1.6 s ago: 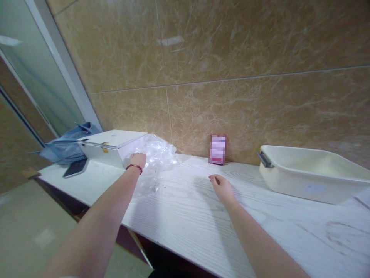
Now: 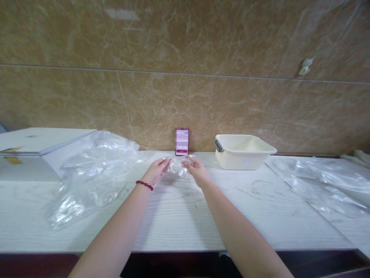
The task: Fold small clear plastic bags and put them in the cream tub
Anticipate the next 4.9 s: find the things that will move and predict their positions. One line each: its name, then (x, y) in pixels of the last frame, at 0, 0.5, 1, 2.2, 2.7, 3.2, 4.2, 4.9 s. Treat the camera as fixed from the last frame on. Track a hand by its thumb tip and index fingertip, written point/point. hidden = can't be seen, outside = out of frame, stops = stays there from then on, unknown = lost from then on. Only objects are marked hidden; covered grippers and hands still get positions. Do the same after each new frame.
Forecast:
small clear plastic bag: (178, 167) (175, 161) (187, 181) (186, 137) (184, 149) (181, 178) (181, 182) (181, 182)
left hand: (170, 161)/(171, 161) (169, 164)/(169, 162) (178, 160)/(179, 148) (171, 131)/(172, 132) (164, 148)/(167, 148) (164, 177)/(169, 179) (215, 232)/(202, 201) (216, 231)/(204, 202)
right hand: (185, 162)/(185, 157) (188, 167)/(181, 167) (186, 160)/(186, 160) (200, 121)/(198, 121) (202, 151)/(201, 151) (196, 191)/(195, 192) (198, 190)/(189, 186) (193, 174)/(188, 165)

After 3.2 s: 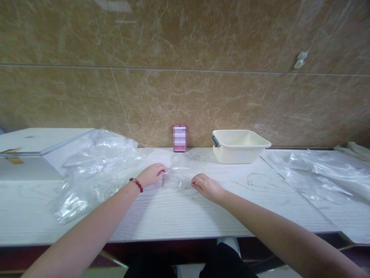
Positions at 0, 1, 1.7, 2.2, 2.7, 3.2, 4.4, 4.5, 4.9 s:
left hand: (163, 173)/(167, 174) (211, 221)/(200, 193) (211, 220)/(201, 194) (211, 220)/(204, 195) unknown
right hand: (194, 185)/(192, 185) (195, 184)/(186, 180) (191, 169)/(186, 160) (187, 166)/(181, 159) (171, 188)/(161, 180) (160, 180)/(153, 168) (183, 169)/(181, 168) (182, 170)/(180, 170) (178, 174)/(176, 174)

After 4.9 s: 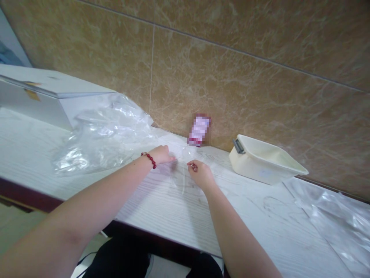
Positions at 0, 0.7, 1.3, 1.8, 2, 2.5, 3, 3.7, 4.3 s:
small clear plastic bag: (182, 168) (182, 167) (185, 168) (185, 170) (184, 170) (184, 170) (185, 170) (185, 170) (192, 173)
left hand: (176, 157)/(168, 151) (179, 157)/(176, 154) (182, 160)/(182, 154) (187, 165)/(187, 158) (180, 171)/(184, 162) (179, 165)/(183, 162) (177, 173)/(182, 164) (175, 173)/(181, 163) (190, 176)/(194, 164)
right hand: (189, 167)/(186, 166) (185, 171)/(181, 169) (188, 168)/(189, 161) (192, 166)/(189, 159) (192, 167)/(188, 165) (194, 172)/(188, 172) (194, 170)/(188, 169) (190, 172)/(190, 167) (194, 173)/(194, 169)

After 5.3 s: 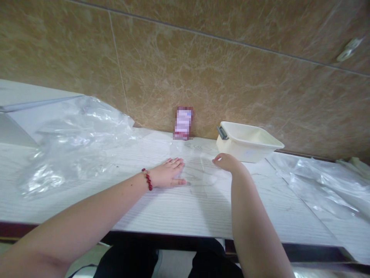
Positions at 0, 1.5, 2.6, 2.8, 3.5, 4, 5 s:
small clear plastic bag: (194, 166) (192, 158) (194, 159) (194, 160) (193, 162) stops
right hand: (213, 161)/(215, 161) (201, 155)/(202, 147) (197, 158)/(195, 149) (196, 158)/(195, 148) (200, 164)/(199, 160) stops

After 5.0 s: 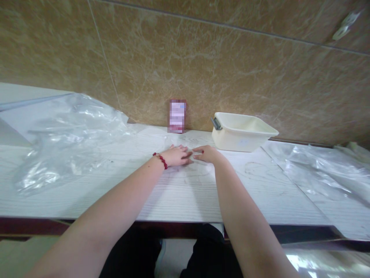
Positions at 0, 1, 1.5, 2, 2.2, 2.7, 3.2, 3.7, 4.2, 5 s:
small clear plastic bag: (188, 156) (188, 156) (186, 153) (178, 154) (176, 160) (175, 154) (177, 145) (180, 159) (180, 165) (179, 153)
left hand: (190, 161)/(192, 155) (183, 158)/(184, 153) (176, 143)/(179, 143) (173, 136)/(176, 137) (166, 144)/(170, 145) (162, 147)/(169, 148) (168, 151)/(170, 152) (164, 169)/(176, 160) (166, 163)/(174, 163) (168, 149)/(168, 142)
right hand: (194, 157)/(193, 150) (194, 150)/(195, 146) (197, 144)/(195, 144) (195, 174)/(190, 171) (196, 181)/(194, 180) (196, 164)/(191, 164) (192, 144)/(191, 141) (196, 168)/(193, 166) (198, 166)/(195, 166) (193, 155)/(195, 149)

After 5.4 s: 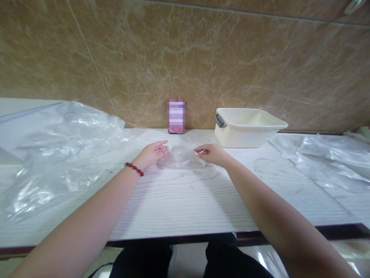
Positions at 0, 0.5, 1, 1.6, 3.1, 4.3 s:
small clear plastic bag: (182, 157) (180, 154) (179, 154) (177, 153) stops
left hand: (169, 152)/(168, 143) (171, 154)/(171, 143) (166, 150)/(166, 142) (165, 149)/(165, 140) (162, 146)/(161, 140) (160, 150)/(159, 152)
right hand: (199, 155)/(195, 150) (195, 154)/(192, 144) (195, 152)/(192, 146) (192, 152)/(190, 143) (187, 154)/(189, 141) (187, 154)/(192, 143)

